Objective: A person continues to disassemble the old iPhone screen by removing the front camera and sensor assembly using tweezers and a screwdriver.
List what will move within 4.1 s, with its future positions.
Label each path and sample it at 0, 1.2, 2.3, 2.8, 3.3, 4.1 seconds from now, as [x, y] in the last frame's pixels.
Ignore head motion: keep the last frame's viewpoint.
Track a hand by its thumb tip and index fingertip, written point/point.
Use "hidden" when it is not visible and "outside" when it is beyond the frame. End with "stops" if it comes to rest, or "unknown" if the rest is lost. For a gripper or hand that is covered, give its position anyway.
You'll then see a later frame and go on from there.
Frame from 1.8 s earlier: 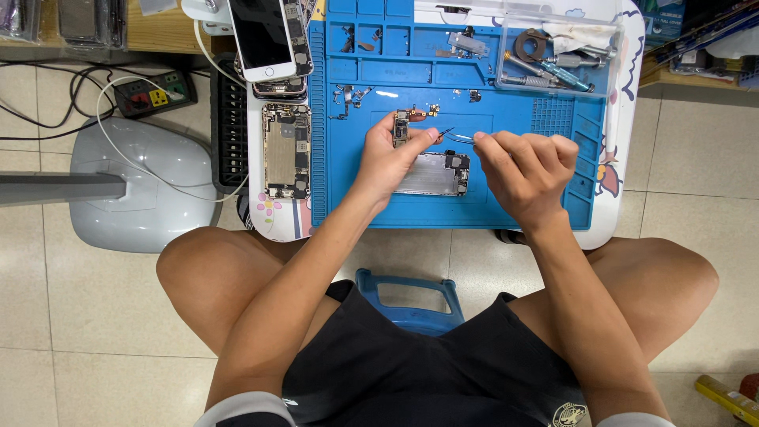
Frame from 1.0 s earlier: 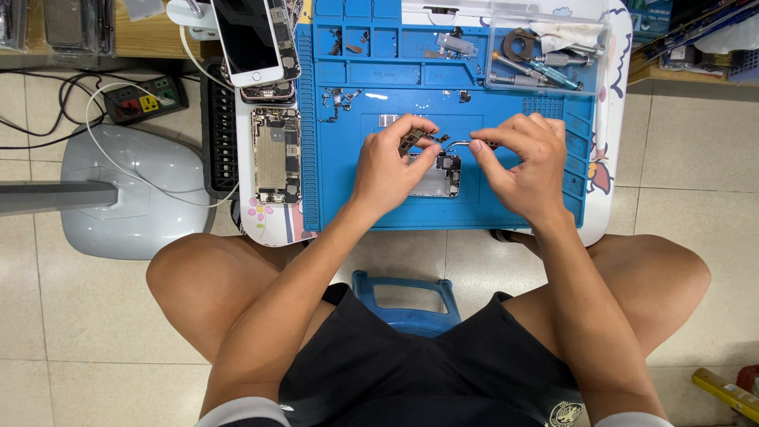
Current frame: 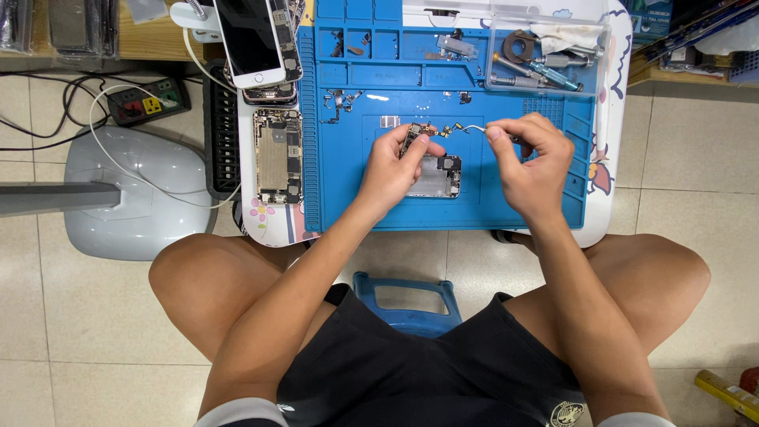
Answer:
curved metal tweezers: [495, 133] [481, 140] [479, 142] [498, 129] [488, 150] [488, 151]
left hand: [425, 140]/[436, 132] [433, 143]/[443, 147] [434, 141]/[441, 157] stops
right hand: [487, 126]/[484, 130] [473, 133]/[470, 136] [470, 135]/[467, 140] [490, 122]/[477, 124] [456, 145]/[452, 150] [461, 142]/[455, 140]

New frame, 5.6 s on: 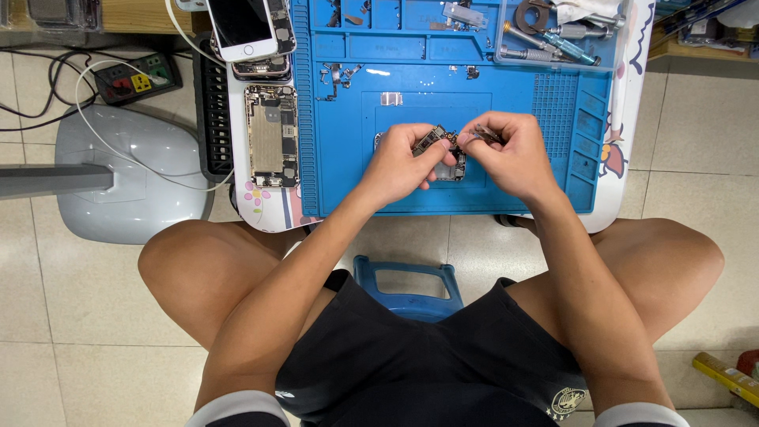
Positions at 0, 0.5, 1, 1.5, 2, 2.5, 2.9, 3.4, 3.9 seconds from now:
left hand: [444, 144]/[454, 156] [446, 140]/[453, 156] [447, 147]/[454, 152] [447, 137]/[451, 152] [442, 127]/[447, 146] [442, 129]/[449, 141] [442, 124]/[448, 141] [441, 121]/[446, 143] [444, 133]/[447, 152]

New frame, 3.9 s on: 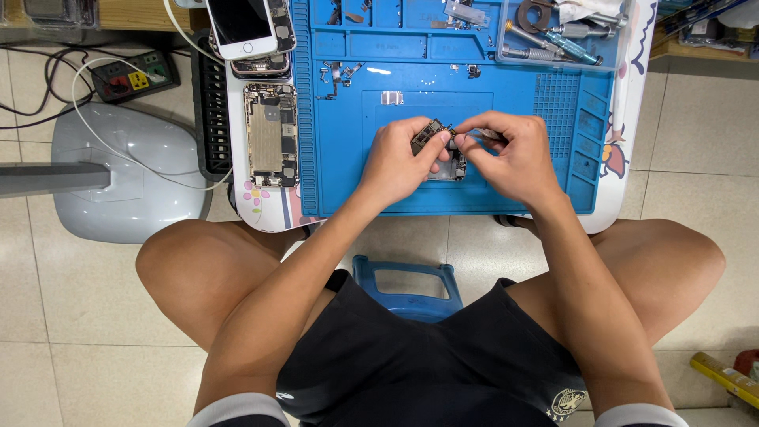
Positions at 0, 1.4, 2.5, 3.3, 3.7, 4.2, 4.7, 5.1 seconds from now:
curved metal tweezers: [491, 139] [482, 123] [494, 127] [495, 125] [500, 125] [503, 125] stops
left hand: [445, 133]/[449, 153] [446, 144]/[450, 161] [442, 133]/[446, 151] [443, 136]/[450, 148] [446, 132]/[452, 137] stops
right hand: [463, 136]/[455, 131] [465, 133]/[463, 150] [464, 136]/[460, 141] [465, 138]/[463, 144] [467, 129]/[467, 137] [470, 131]/[466, 138] [463, 128]/[463, 123] [464, 122]/[464, 123]

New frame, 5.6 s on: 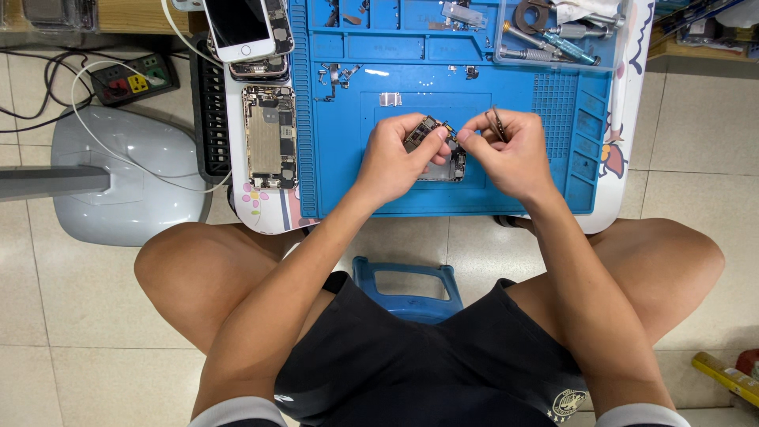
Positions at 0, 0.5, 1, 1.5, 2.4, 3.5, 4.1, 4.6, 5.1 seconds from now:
phone logic board: [421, 133] [423, 131] [423, 131] [422, 131] [374, 108] [312, 83] [304, 79] [390, 96] [438, 122]
curved metal tweezers: [498, 127] [497, 126] [495, 125] [500, 127] [487, 117] [400, 96] [398, 95] [502, 145] [502, 161]
small metal shield plate: [390, 100] [390, 100] [390, 100] [390, 100] [390, 100] [390, 100] [423, 120] [458, 141] [462, 132]
left hand: [441, 131]/[448, 141] [445, 130]/[451, 142] [442, 132]/[448, 147] [446, 133]/[457, 128] [398, 100]/[408, 123] [301, 74]/[344, 53] [287, 66]/[313, 37] [390, 96]/[369, 65] [438, 114]/[421, 105]
right hand: [463, 136]/[462, 139] [468, 133]/[464, 141] [465, 133]/[461, 141] [464, 128]/[463, 140] [470, 109]/[448, 128] [396, 103]/[398, 91] [394, 105]/[400, 94] [453, 154]/[466, 155] [462, 137]/[467, 134]

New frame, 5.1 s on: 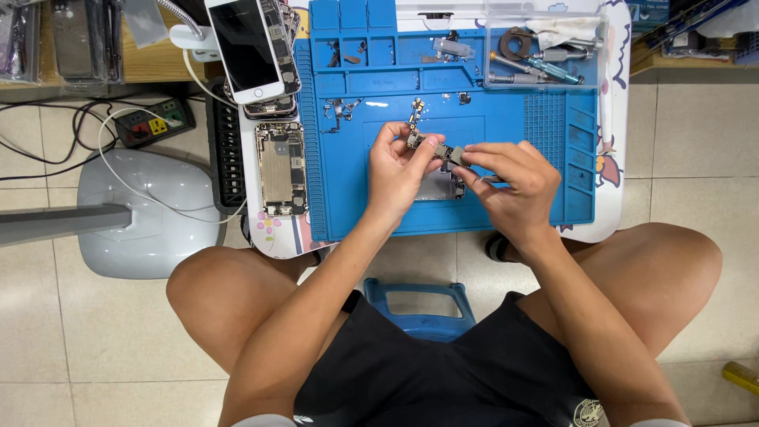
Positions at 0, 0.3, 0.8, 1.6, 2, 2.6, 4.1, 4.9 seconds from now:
phone logic board: [434, 147] [433, 149] [432, 150] [431, 153] [438, 143] [430, 164] [415, 159] [415, 166]
curved metal tweezers: [496, 180] [487, 181] [485, 182] [471, 189] [484, 190] [493, 168] [484, 162] [454, 187]
small metal shield plate: [457, 155] [449, 156] [445, 155] [442, 156] [452, 147] [449, 166] [431, 158] [429, 166]
left hand: [434, 140]/[418, 133] [432, 140]/[417, 135] [433, 140]/[416, 135] [433, 142]/[417, 137] [449, 144]/[429, 137] [437, 165]/[446, 155] [417, 157]/[418, 147] [418, 167]/[420, 153]
right hand: [457, 161]/[461, 157] [455, 161]/[453, 160] [452, 161]/[452, 160] [459, 161]/[455, 164] [479, 152]/[467, 155] [458, 164]/[451, 160] [445, 163]/[442, 154] [441, 174]/[435, 168]

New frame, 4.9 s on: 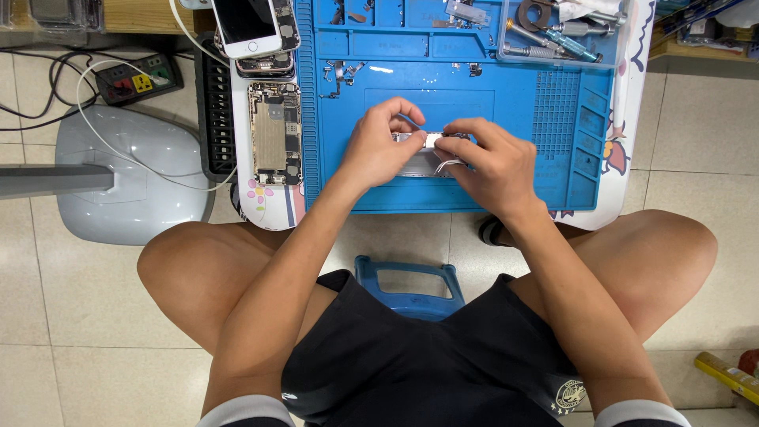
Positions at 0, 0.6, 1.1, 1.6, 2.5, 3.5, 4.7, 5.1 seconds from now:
phone logic board: [417, 139] [403, 113] [431, 130] [437, 126] [425, 89] [489, 113] [539, 98] [508, 118]
curved metal tweezers: [458, 164] [478, 152] [493, 140] [513, 131] [471, 138] [547, 127] [577, 130] [531, 144]
small metal shield plate: [432, 140] [420, 113] [452, 133] [460, 131] [460, 114] hidden [464, 117] [464, 117]
left hand: [421, 140]/[423, 125] [403, 114]/[410, 106] [439, 132]/[445, 123] [441, 127]/[449, 120] [420, 94]/[418, 78] [447, 130]/[457, 120] [404, 110]/[413, 104] [414, 114]/[424, 111]
right hand: [445, 149]/[440, 142] [459, 132]/[455, 126] [458, 134]/[450, 128] [474, 127]/[471, 126] [468, 130]/[461, 121] [504, 107]/[503, 101] [543, 116]/[555, 97] [513, 136]/[516, 129]

